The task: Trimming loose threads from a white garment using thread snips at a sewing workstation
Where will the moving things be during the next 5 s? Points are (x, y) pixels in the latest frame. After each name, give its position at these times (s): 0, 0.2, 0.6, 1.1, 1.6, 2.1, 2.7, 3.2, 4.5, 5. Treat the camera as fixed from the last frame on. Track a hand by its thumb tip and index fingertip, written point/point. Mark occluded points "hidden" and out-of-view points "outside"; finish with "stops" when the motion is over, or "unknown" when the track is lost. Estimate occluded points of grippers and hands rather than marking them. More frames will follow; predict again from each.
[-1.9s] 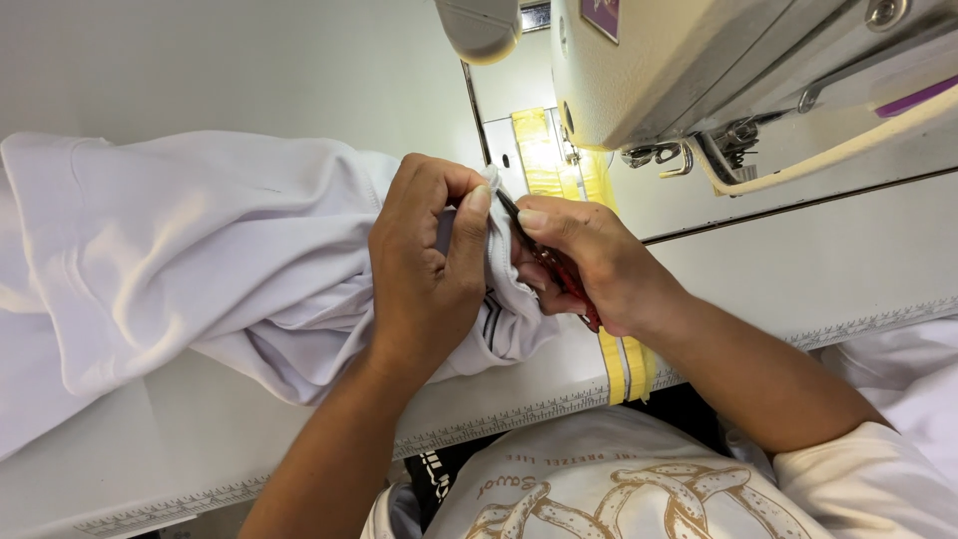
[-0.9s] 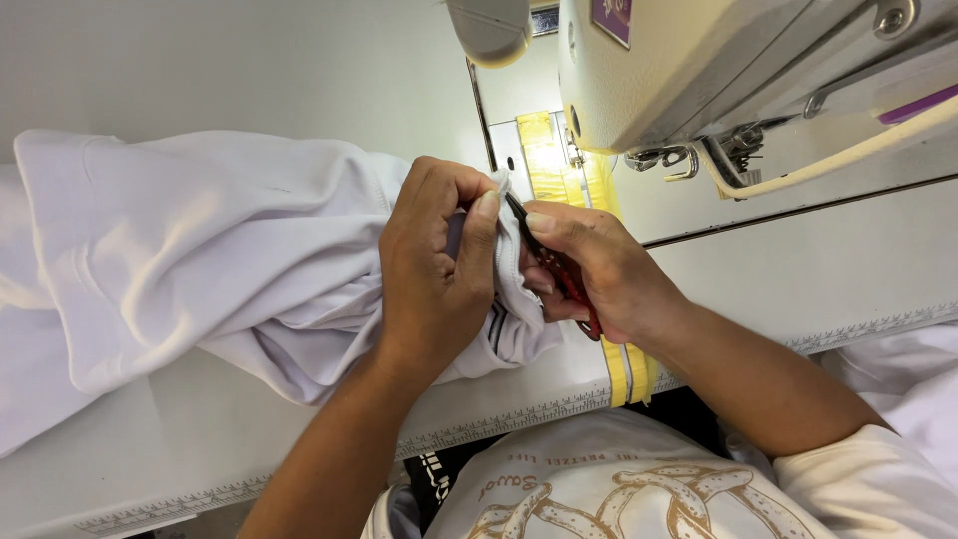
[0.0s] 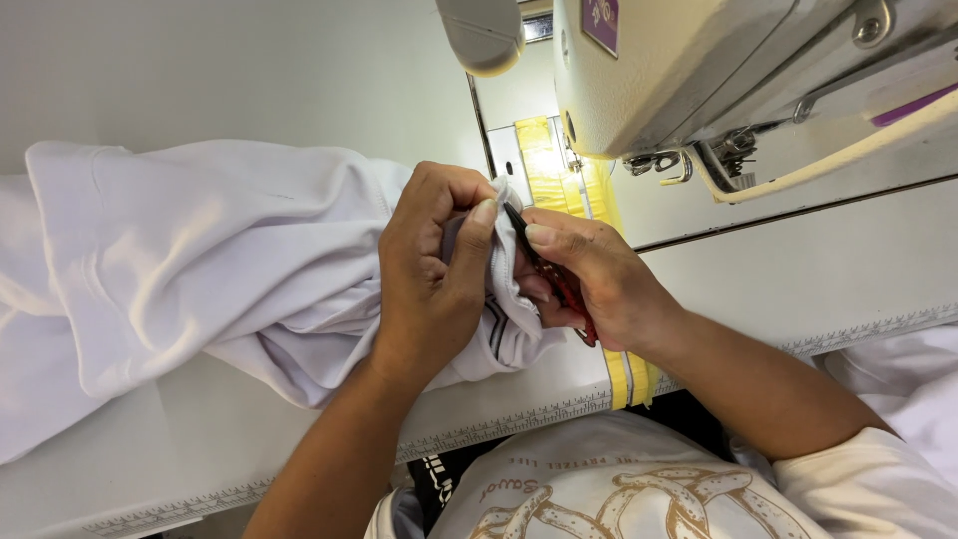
white garment: (257, 264) (266, 262) (262, 263) (270, 263) (281, 265) (286, 268) (270, 266) stops
red and black thread snips: (552, 274) (546, 266) (531, 247) (532, 247) (582, 222) (553, 266) (592, 263) (575, 276) (567, 282) (564, 286)
left hand: (485, 198)/(497, 214) (484, 197)/(496, 214) (488, 200)/(497, 217) (492, 204)/(504, 219) (509, 213)/(515, 222) (514, 224)/(511, 236) (488, 197)/(497, 215) (494, 200)/(501, 214) (498, 205)/(505, 218) (496, 210)/(506, 230)
right hand: (533, 232)/(506, 261) (535, 237)/(511, 262) (531, 235)/(509, 266) (533, 240)/(511, 271) (536, 209)/(525, 214) (535, 236)/(522, 238) (569, 228)/(530, 256) (540, 240)/(522, 285) (532, 239)/(525, 286) (531, 237)/(522, 282)

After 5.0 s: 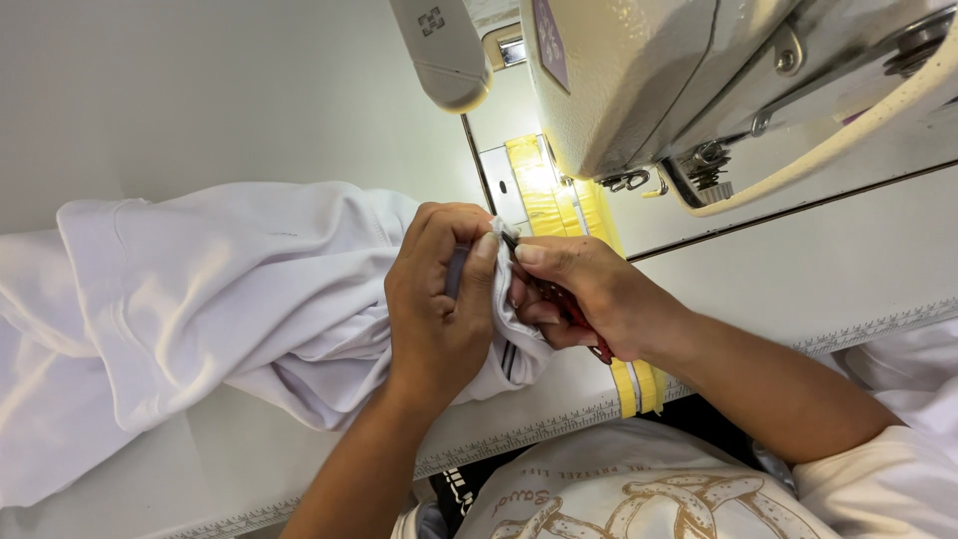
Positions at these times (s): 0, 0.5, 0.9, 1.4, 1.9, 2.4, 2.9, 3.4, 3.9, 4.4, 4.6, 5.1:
red and black thread snips: (560, 296) (531, 269) (558, 299) (527, 266) (545, 294) (559, 310) (531, 273) (558, 310) (548, 301) (553, 304) (565, 314) (560, 315)

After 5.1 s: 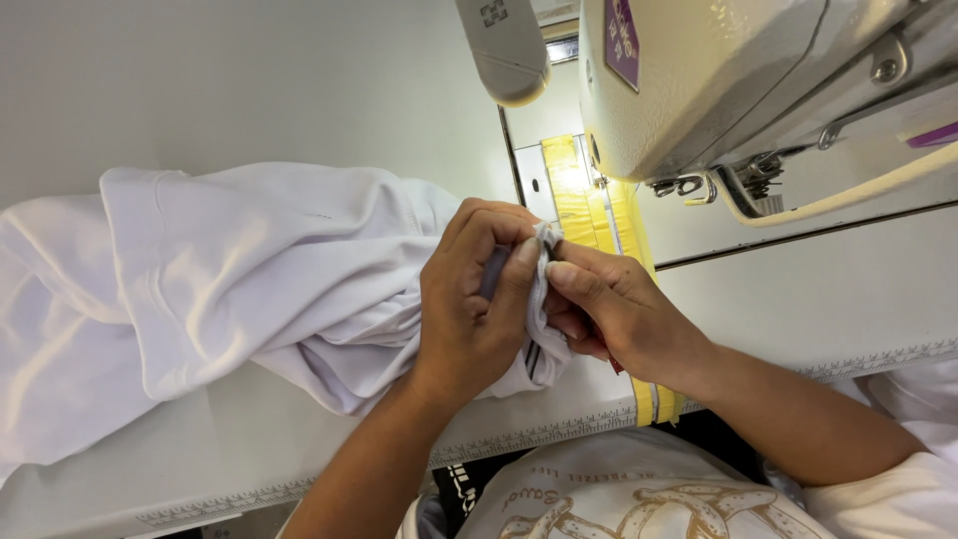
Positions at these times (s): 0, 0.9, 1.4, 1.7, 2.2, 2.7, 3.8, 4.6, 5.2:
white garment: (304, 279) (305, 276) (307, 277) (312, 277) (321, 282) (318, 286) (305, 279) (305, 280) (264, 329)
red and black thread snips: (587, 317) (589, 316) (569, 297) (627, 255) (611, 290) (597, 283) (599, 301) (594, 307) (573, 277)
left hand: (527, 236)/(537, 248) (525, 233)/(535, 249) (526, 235)/(537, 250) (533, 244)/(543, 255) (551, 259)/(553, 268) (538, 250)/(541, 259) (525, 230)/(529, 243) (521, 232)/(528, 247) (529, 253)/(541, 240)
right hand: (557, 265)/(555, 309) (561, 268)/(553, 314) (553, 269)/(543, 313) (574, 256)/(567, 231) (587, 258)/(566, 272) (565, 265)/(556, 254) (573, 252)/(548, 295) (563, 265)/(541, 303) (539, 281)/(553, 262)

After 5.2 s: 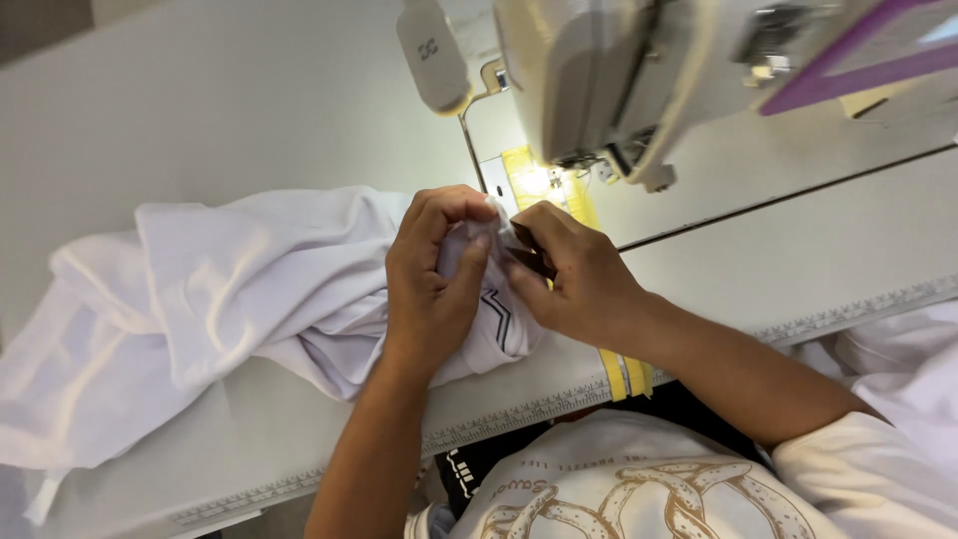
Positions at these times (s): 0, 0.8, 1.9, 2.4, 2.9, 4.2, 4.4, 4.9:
white garment: (266, 296) outside (274, 313) (289, 234) (328, 188) (341, 185) stops
red and black thread snips: (534, 256) (660, 337) (564, 256) (551, 207) (560, 228) (551, 203) stops
left hand: (482, 227)/(489, 215) (481, 380)/(482, 445) (457, 251)/(467, 259) (490, 186)/(494, 186) (505, 196)/(500, 178) stops
right hand: (506, 262)/(515, 245) (581, 392)/(568, 388) (507, 256)/(501, 246) (523, 198)/(531, 216) (529, 205)/(539, 221) (549, 211)/(554, 199) stops

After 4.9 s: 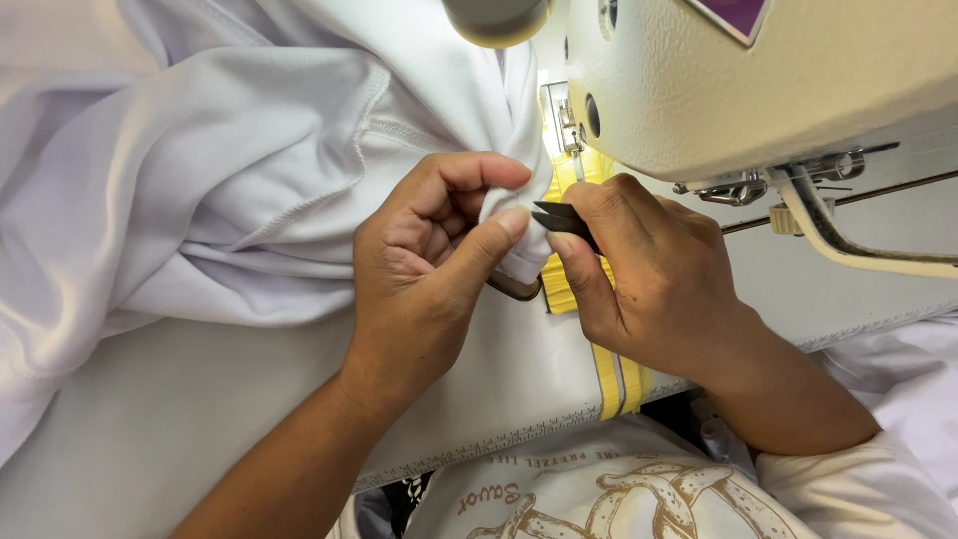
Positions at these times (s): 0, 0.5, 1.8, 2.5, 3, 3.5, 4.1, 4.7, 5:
white garment: (228, 169) (224, 172) (227, 170) (225, 171) (213, 172) (212, 166) (208, 169) stops
red and black thread snips: (569, 220) (570, 223) (567, 235) (556, 230) (558, 225) (556, 227) (561, 226) (550, 245) (580, 221)
left hand: (519, 213)/(519, 179) (508, 223)/(520, 176) (511, 211)/(516, 184) (507, 211)/(508, 181) (509, 214)/(510, 184) (513, 212)/(519, 194) (500, 216)/(513, 168) (498, 209)/(495, 162) (512, 218)/(504, 165)
right hand: (570, 230)/(572, 209) (570, 233)/(572, 209) (565, 246)/(572, 226) (558, 247)/(561, 217) (561, 240)/(569, 225) (566, 239)/(575, 237) (565, 234)/(564, 218) (545, 259)/(554, 220) (566, 235)/(583, 196)

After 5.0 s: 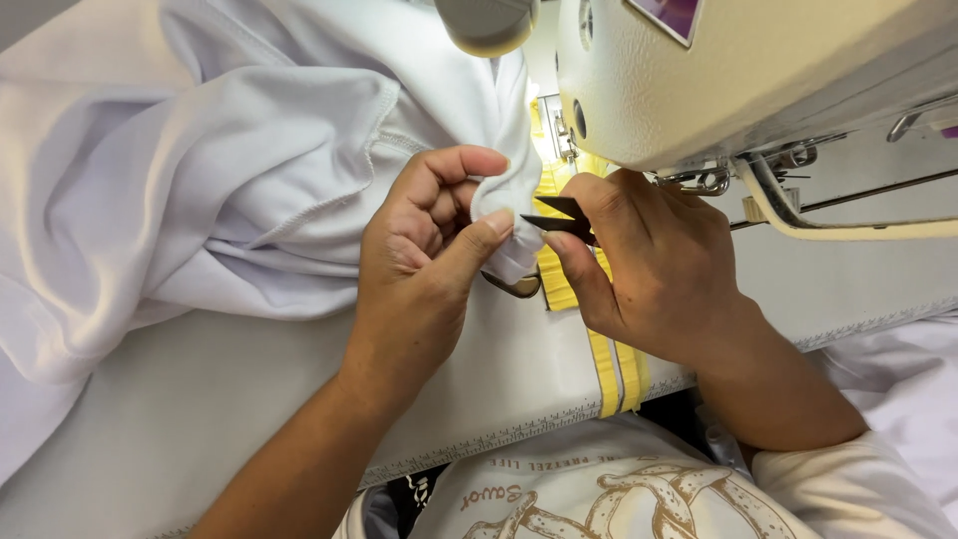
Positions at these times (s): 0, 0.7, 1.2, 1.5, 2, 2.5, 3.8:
white garment: (237, 174) (235, 175) (233, 176) (232, 177) (203, 195) (210, 199) (196, 195)
red and black thread snips: (572, 219) (571, 231) (567, 248) (584, 296) (606, 275) (578, 281) (559, 241)
left hand: (508, 214)/(501, 167) (505, 213)/(500, 170) (511, 219)/(505, 176) (517, 220)/(506, 182) (508, 221)/(492, 179) (513, 229)/(499, 201) (501, 219)/(485, 186)
right hand: (559, 232)/(575, 196) (558, 239)/(572, 213) (549, 255)/(561, 230) (557, 240)/(540, 229) (557, 238)/(556, 246) (547, 232)/(543, 237) (541, 253)/(545, 240)

